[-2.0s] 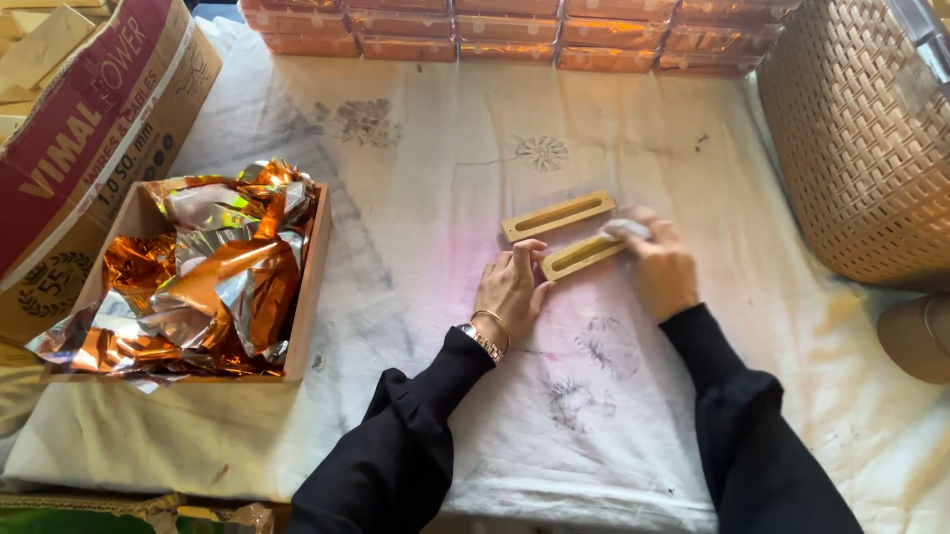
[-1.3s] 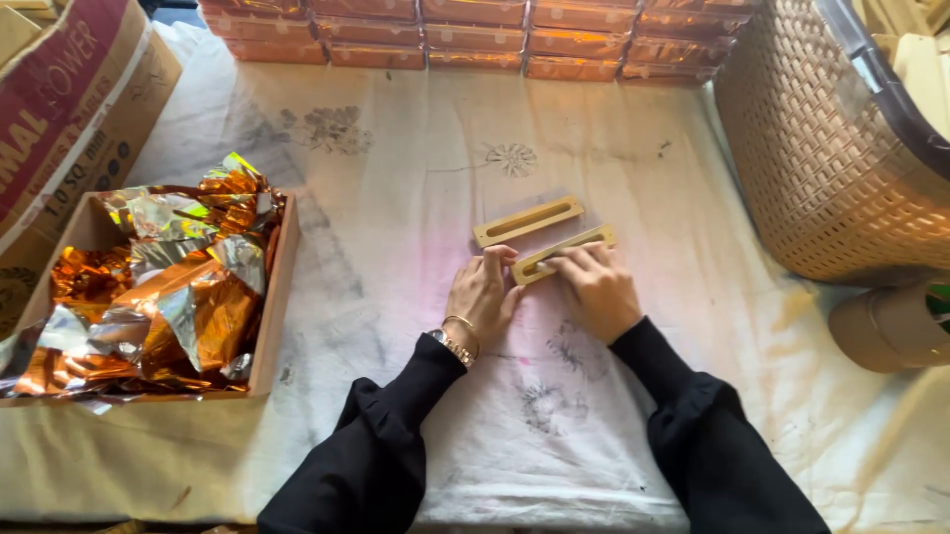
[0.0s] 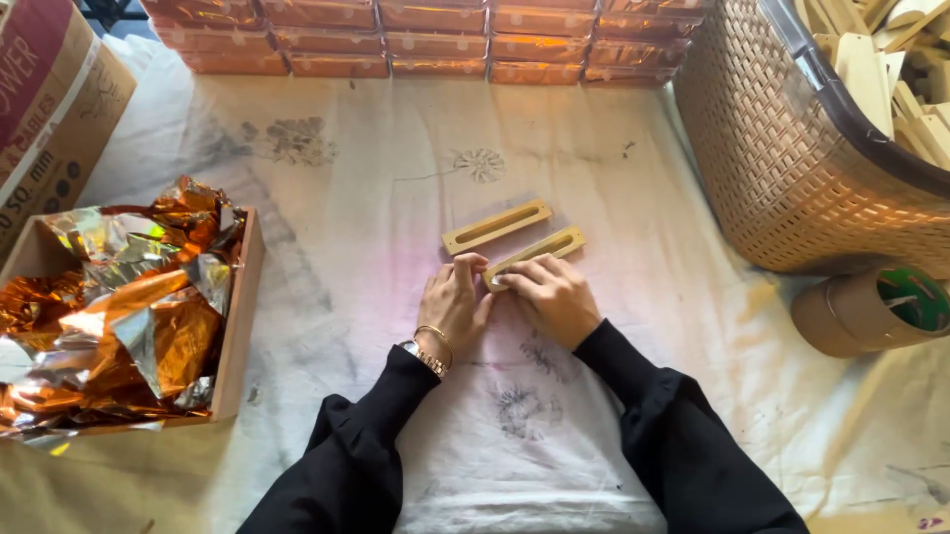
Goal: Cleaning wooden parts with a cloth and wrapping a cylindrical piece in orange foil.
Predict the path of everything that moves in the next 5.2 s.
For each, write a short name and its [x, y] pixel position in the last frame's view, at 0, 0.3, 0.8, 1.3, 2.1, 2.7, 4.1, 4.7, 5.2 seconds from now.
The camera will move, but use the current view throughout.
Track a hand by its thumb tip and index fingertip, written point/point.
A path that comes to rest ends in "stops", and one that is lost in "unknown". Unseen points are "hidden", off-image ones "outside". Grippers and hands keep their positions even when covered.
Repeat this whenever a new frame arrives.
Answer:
grooved wooden half-cylinder: [534, 258] [528, 259] [534, 253] [535, 251] [537, 255] [539, 253] [550, 256] [624, 223] [624, 223]
grooved wooden half-cylinder: [496, 227] [496, 227] [496, 227] [496, 227] [496, 227] [496, 227] [496, 227] [486, 226] [513, 252]
small white cloth: [502, 280] [480, 284] [483, 280] [487, 279] [533, 246] [515, 270] [523, 264] [530, 259] [568, 232]
left hand: [491, 295]/[479, 262] [488, 296]/[475, 262] [487, 296]/[477, 261] [489, 295]/[478, 261] [492, 292]/[476, 261] [491, 295]/[478, 262] [495, 279]/[476, 257] [467, 265]/[456, 246] [468, 267]/[474, 260]
right hand: [517, 293]/[503, 278] [508, 293]/[487, 277] [509, 297]/[486, 273] [516, 295]/[492, 272] [559, 260]/[541, 242] [527, 279]/[520, 265] [544, 273]/[530, 254] [544, 266]/[543, 251] [581, 242]/[578, 214]

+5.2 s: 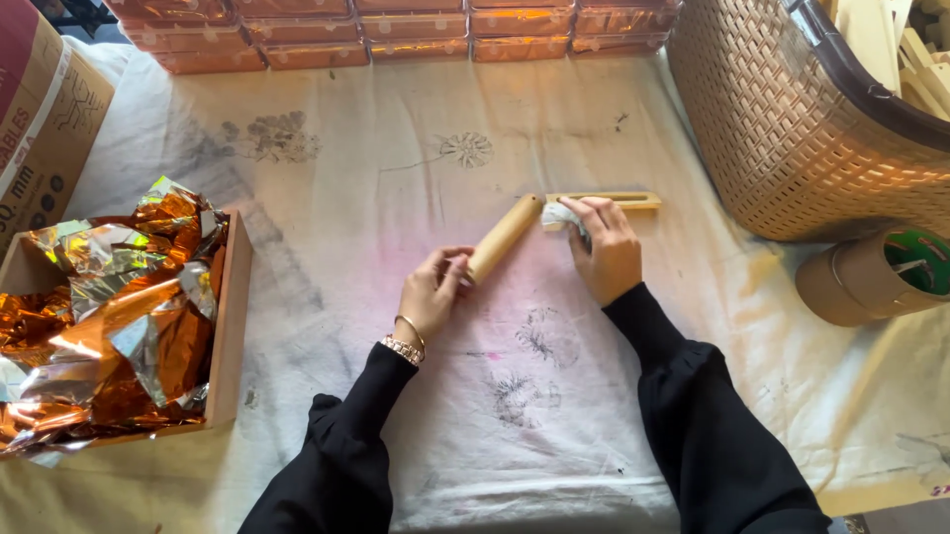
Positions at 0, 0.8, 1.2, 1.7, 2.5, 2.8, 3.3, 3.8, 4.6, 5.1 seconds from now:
grooved wooden half-cylinder: [502, 240] [516, 242] [522, 247] [522, 249] [516, 251] [522, 246] [520, 247] [522, 244] [517, 246] [516, 249]
small white cloth: [558, 217] [484, 273] [483, 265] [478, 269] [529, 232] [477, 273] [475, 274] [473, 275] [530, 225] [534, 225]
left hand: [458, 258]/[464, 250] [486, 296]/[473, 270] [481, 292]/[479, 269] [478, 288]/[469, 233] [487, 291]/[464, 225] [480, 291]/[462, 224] [481, 291]/[452, 221] [482, 290]/[452, 221] [485, 287]/[464, 267] [486, 288]/[464, 268]
right hand: [572, 226]/[567, 198] [515, 284]/[493, 264] [511, 282]/[490, 258] [495, 292]/[482, 265] [545, 250]/[530, 231] [504, 284]/[484, 266] [497, 294]/[475, 274] [499, 295]/[472, 274] [554, 245]/[534, 220] [555, 245]/[533, 220]

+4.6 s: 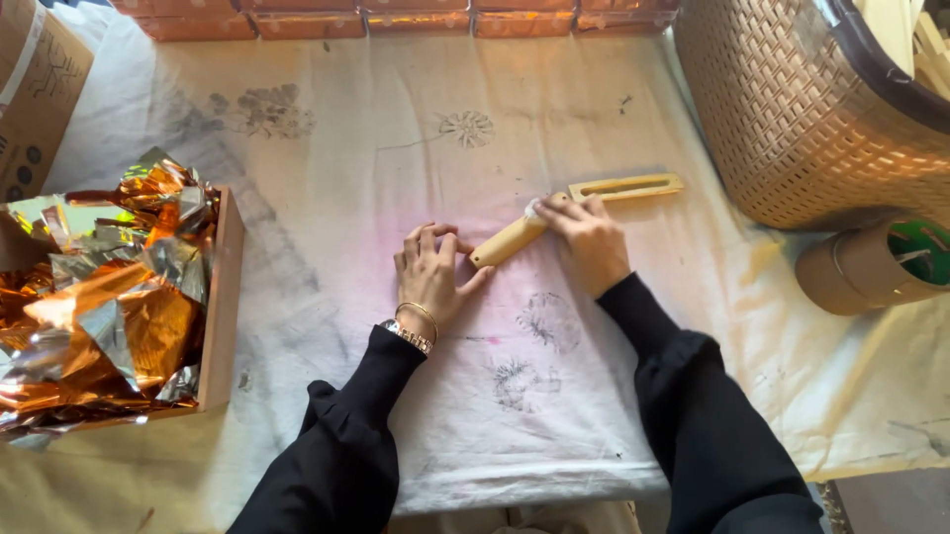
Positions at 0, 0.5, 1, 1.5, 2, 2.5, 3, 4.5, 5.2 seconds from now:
small white cloth: [534, 211] [538, 210] [534, 203] [518, 219] [496, 241] [533, 214] [540, 201] [506, 228] [505, 223]
left hand: [487, 273]/[465, 252] [487, 274]/[465, 253] [484, 275]/[464, 250] [484, 267]/[462, 250] [474, 264]/[464, 243] [483, 262]/[456, 222] [479, 262]/[451, 213] [480, 269]/[466, 221] [476, 266]/[459, 239]
right hand: [558, 231]/[539, 205] [559, 231]/[537, 206] [555, 223]/[537, 201] [545, 232]/[527, 216] [520, 258]/[502, 236] [552, 229]/[534, 209] [560, 219]/[544, 199] [531, 245]/[513, 227] [531, 240]/[515, 221]

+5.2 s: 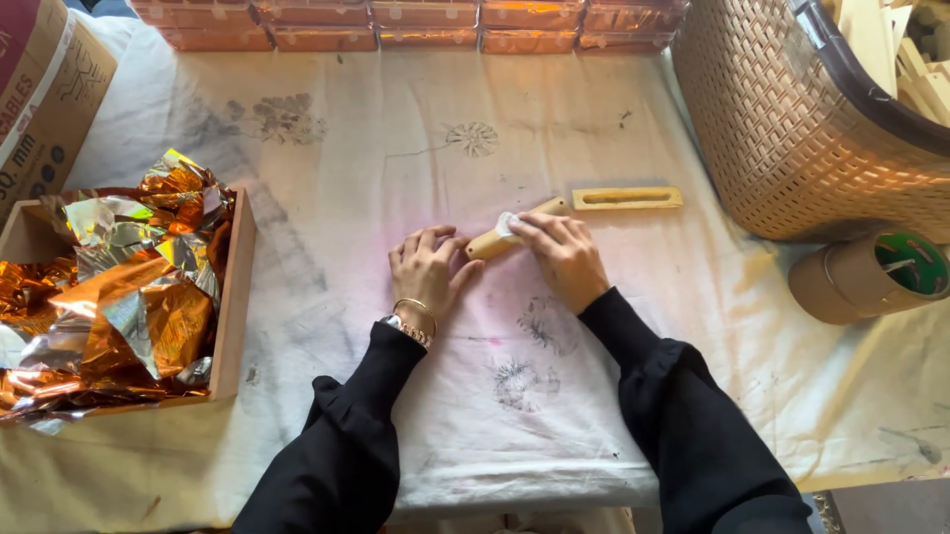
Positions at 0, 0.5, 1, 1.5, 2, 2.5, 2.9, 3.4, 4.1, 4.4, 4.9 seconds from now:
grooved wooden half-cylinder: [517, 230] [525, 245] [523, 242] [523, 229] [516, 229] [526, 239] [528, 233] [513, 247] [525, 243] stops
small white cloth: [508, 224] [530, 226] [542, 220] [524, 211] [523, 220] [533, 207] [497, 241] [501, 236] [544, 220] [484, 249] [516, 240]
left hand: [479, 266]/[463, 240] [484, 266]/[471, 243] [480, 265]/[470, 242] [485, 260]/[469, 249] [497, 274]/[471, 248] [496, 279]/[481, 241] [489, 278]/[478, 243] [471, 257]/[474, 248] [479, 266]/[472, 215] [477, 269]/[471, 217] [480, 267]/[475, 226]
right hand: [533, 241]/[517, 223] [547, 237]/[541, 224] [560, 234]/[551, 220] [544, 234]/[528, 212] [540, 241]/[526, 221] [554, 228]/[541, 203] [523, 262]/[502, 243] [523, 258]/[505, 237] [559, 235]/[555, 218] [502, 277]/[486, 251] [538, 261]/[525, 246]

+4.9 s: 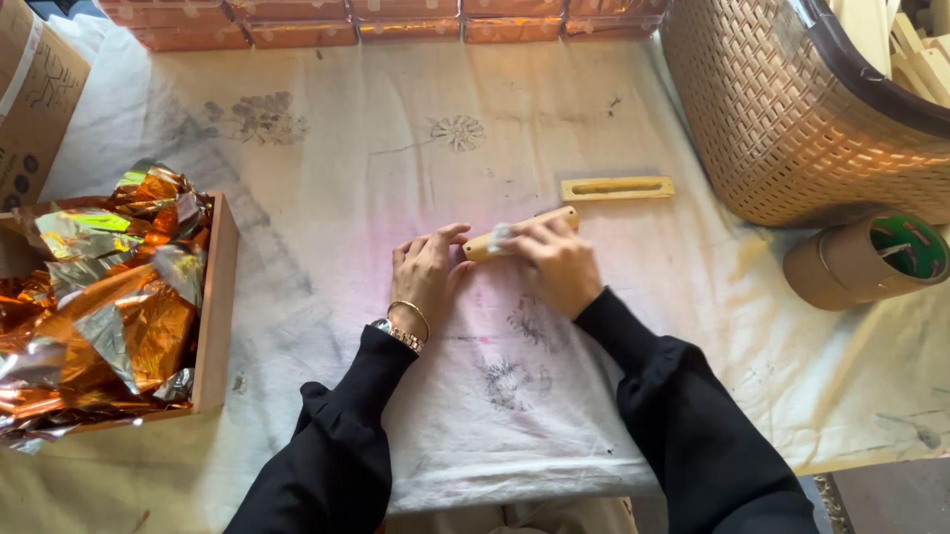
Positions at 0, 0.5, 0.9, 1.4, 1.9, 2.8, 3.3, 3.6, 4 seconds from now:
grooved wooden half-cylinder: [617, 188] [617, 188] [617, 188] [617, 188] [617, 188] [623, 192] [623, 177] [571, 191] [531, 220]
small white cloth: [502, 237] [524, 223] [506, 221] [501, 231] [473, 248] [705, 209] stops
right hand: [529, 256]/[514, 242] [545, 237]/[536, 226] [538, 233]/[520, 218] [524, 242]/[513, 226] [496, 262]/[476, 239] [601, 215]/[591, 171] [630, 175]/[637, 145] [606, 186]/[639, 162] [583, 232]/[565, 208]

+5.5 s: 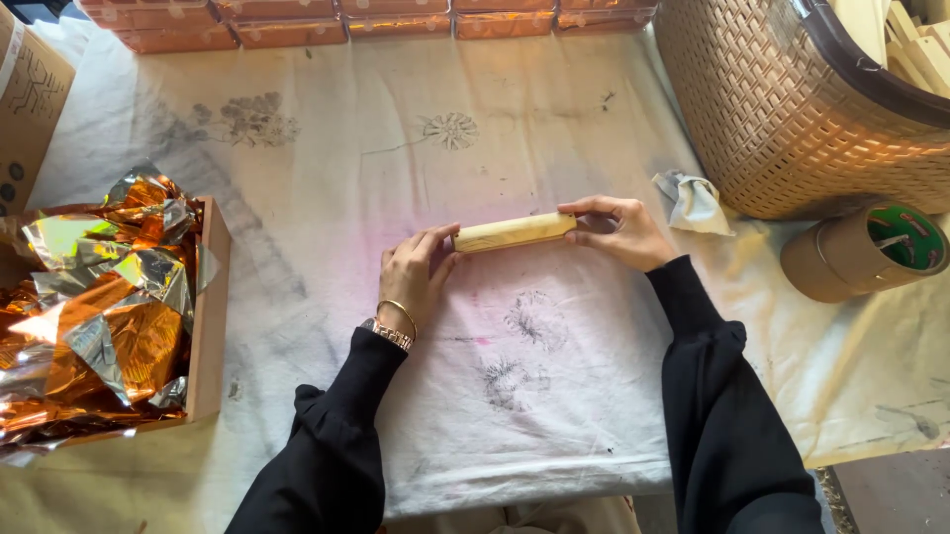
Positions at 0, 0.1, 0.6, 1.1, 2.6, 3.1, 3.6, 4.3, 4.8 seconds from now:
crumpled orange and silver foil: [97, 309] [97, 309] [97, 309] [97, 309] [97, 309] [97, 309] [74, 297] [82, 301] [119, 287]
left hand: [458, 258]/[456, 227] [457, 257]/[455, 228] [446, 252]/[445, 221] [449, 254]/[441, 213] [493, 317]/[414, 250] [469, 414]/[460, 373] [129, 334]/[105, 325] [244, 495]/[217, 449] outside
right hand: [571, 239]/[563, 209] [572, 239]/[563, 208] [562, 241]/[557, 203] [561, 242]/[555, 205] [579, 217]/[570, 179] [573, 202]/[566, 166] [545, 218]/[549, 196] [90, 344]/outside [149, 323]/[133, 307]

